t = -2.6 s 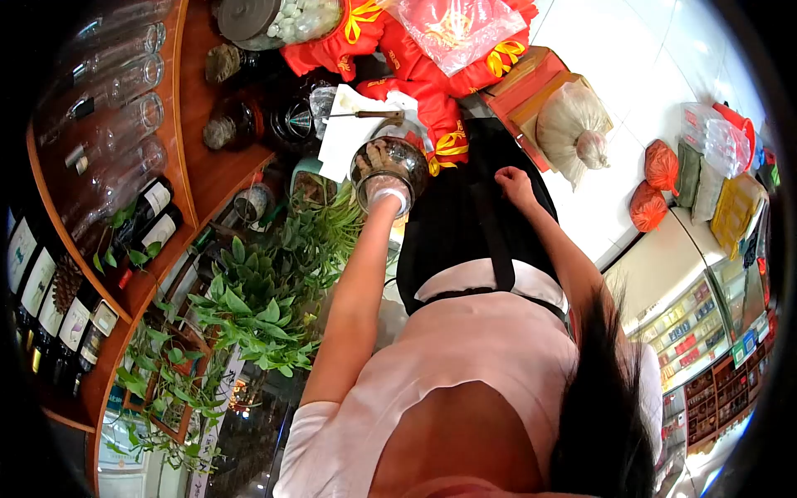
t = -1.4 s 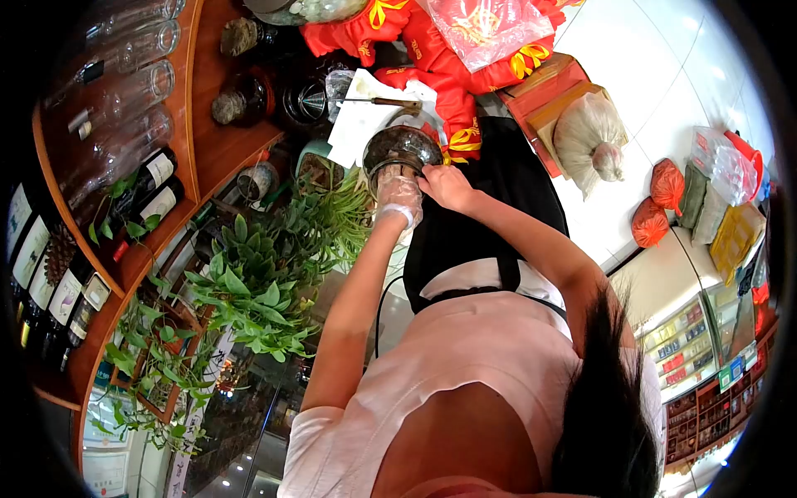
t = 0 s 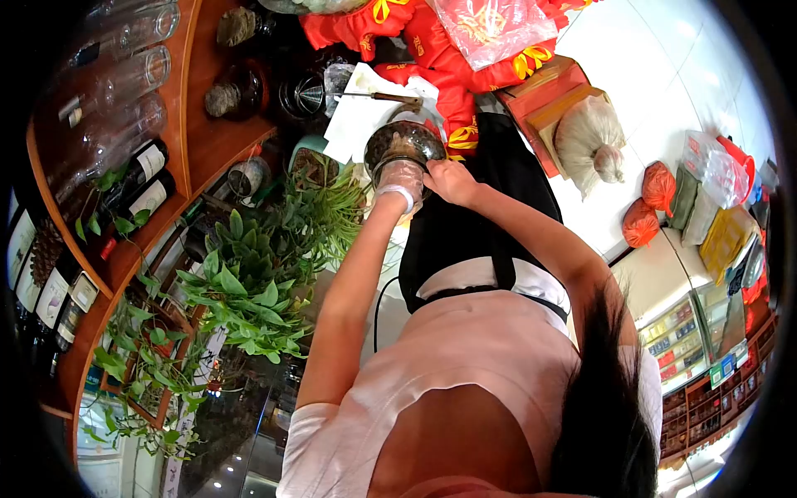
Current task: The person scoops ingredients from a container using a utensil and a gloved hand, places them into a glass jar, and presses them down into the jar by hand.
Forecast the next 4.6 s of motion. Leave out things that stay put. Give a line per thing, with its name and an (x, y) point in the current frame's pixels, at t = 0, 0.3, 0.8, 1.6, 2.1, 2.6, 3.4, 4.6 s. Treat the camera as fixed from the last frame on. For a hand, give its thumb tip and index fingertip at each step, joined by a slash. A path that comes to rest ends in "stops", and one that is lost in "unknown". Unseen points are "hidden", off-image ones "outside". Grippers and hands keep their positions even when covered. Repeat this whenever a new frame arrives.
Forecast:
left hand: (412, 186)/(411, 183) (412, 183)/(409, 180) (415, 195)/(415, 173) (411, 189)/(407, 182) (412, 193)/(413, 183) (416, 180)/(408, 169) (400, 211)/(398, 199) (410, 192)/(407, 182)

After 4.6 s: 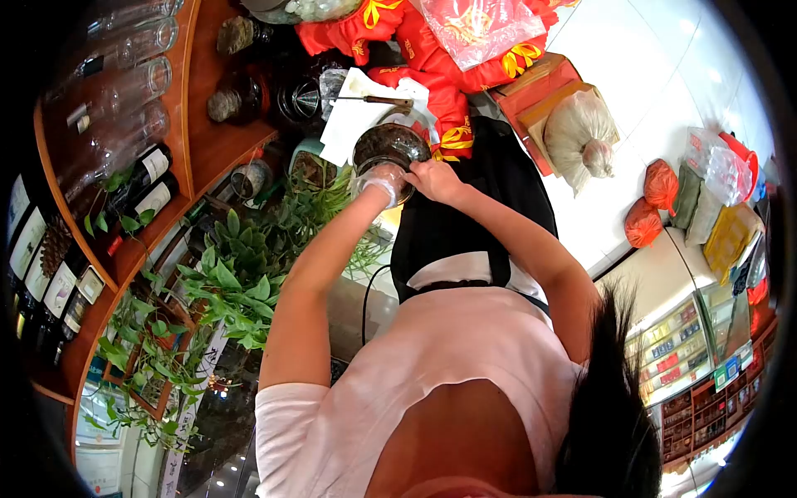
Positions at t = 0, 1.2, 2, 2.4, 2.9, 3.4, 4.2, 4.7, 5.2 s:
left hand: (398, 192)/(396, 182) (424, 145)/(421, 138) (404, 170)/(402, 160) (406, 171)/(403, 160) (406, 182)/(403, 170) (402, 198)/(400, 196) (404, 156)/(399, 144) (404, 158)/(399, 147) (394, 174)/(394, 172)
right hand: (406, 178)/(418, 176) (420, 179)/(427, 172) (542, 178)/(546, 173) (569, 216)/(563, 224) (570, 206)/(567, 215) (566, 208)/(564, 204) (567, 205)/(565, 203) (564, 210)/(566, 202) (559, 203)/(558, 204)

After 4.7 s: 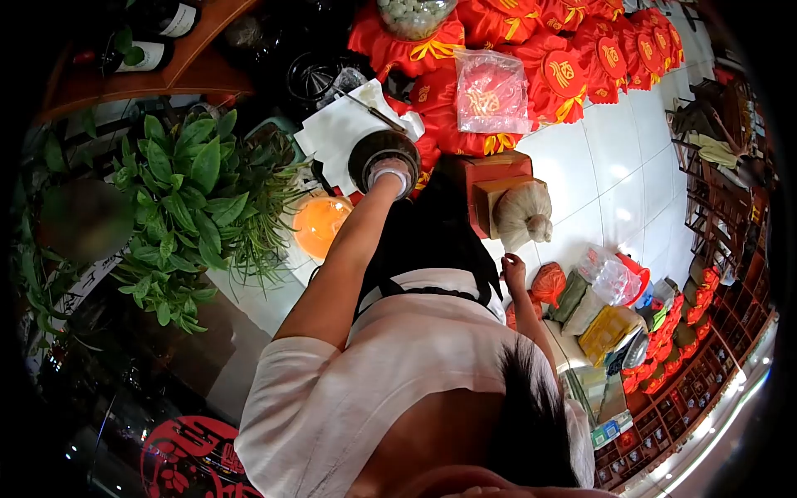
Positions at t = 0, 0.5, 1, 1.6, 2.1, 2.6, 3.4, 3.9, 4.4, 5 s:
left hand: (405, 167)/(399, 158) (391, 175)/(387, 175) (384, 170)/(382, 168) (384, 176)/(380, 169) (390, 184)/(385, 174) (396, 192)/(390, 183) (392, 171)/(387, 171) (373, 159)/(370, 169) (381, 181)/(381, 179) (407, 170)/(400, 164)
right hand: (503, 259)/(504, 254) (500, 252)/(497, 254) (507, 214)/(505, 216) (509, 234)/(508, 234) (503, 226)/(502, 230) (503, 229)/(503, 232) (500, 231)/(499, 233) (502, 229)/(499, 231) (503, 222)/(501, 224) (522, 250)/(518, 250)

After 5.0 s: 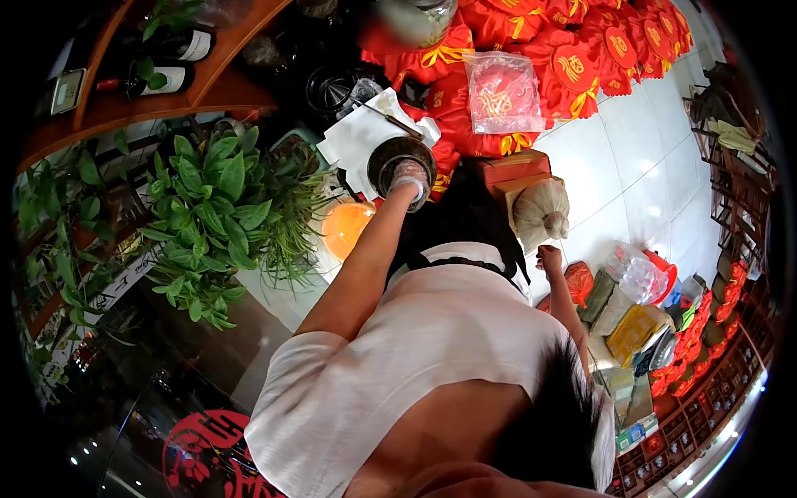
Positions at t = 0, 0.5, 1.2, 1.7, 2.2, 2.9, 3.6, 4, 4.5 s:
left hand: (423, 174)/(416, 168) (420, 176)/(414, 168) (373, 170)/(392, 170) (346, 253)/(350, 252) (352, 297)/(349, 293) (306, 312)/(319, 300) (339, 306)/(343, 312) (347, 313)/(350, 322) (345, 328)/(346, 332)
right hand: (539, 248)/(536, 248) (537, 242)/(534, 243) (406, 242)/(413, 226) (361, 306)/(356, 281) (344, 306)/(346, 298) (355, 326)/(352, 315) (390, 199)/(384, 165) (397, 200)/(375, 167) (411, 217)/(387, 174)

